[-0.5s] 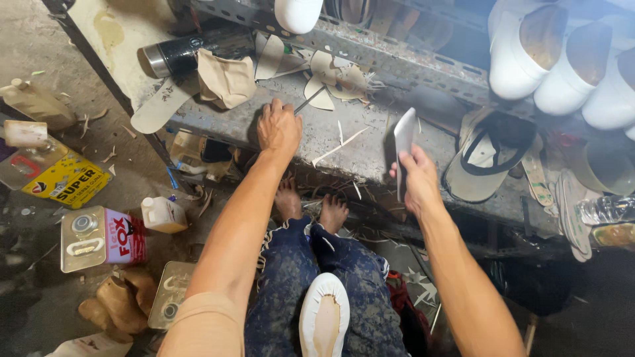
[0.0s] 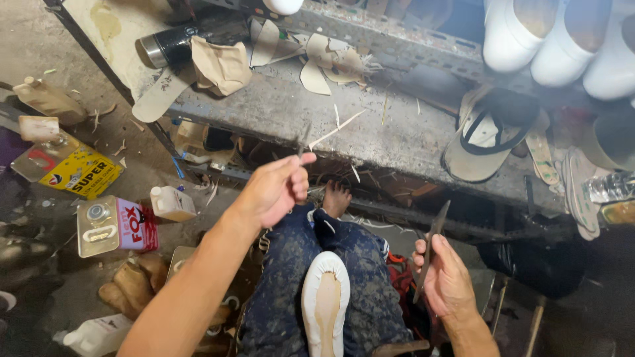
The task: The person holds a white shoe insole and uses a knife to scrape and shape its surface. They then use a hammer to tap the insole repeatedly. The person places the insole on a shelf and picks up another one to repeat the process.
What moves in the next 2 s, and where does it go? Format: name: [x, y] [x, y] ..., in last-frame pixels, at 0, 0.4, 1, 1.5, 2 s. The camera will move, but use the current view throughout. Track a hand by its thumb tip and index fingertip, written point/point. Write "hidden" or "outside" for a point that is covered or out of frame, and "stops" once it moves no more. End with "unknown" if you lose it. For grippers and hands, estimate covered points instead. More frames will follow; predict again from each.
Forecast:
thin metal sharpening rod: [304, 142] [333, 305] [345, 346] [354, 355] [362, 336]
flat steel knife: [430, 250] [414, 312] outside [403, 351] hidden
left hand: [298, 168]/[315, 166] [305, 340]/[304, 345] outside outside [328, 356]/[323, 356]
right hand: [435, 245]/[430, 246] [408, 327]/[406, 330] outside outside [392, 355]/[394, 351]

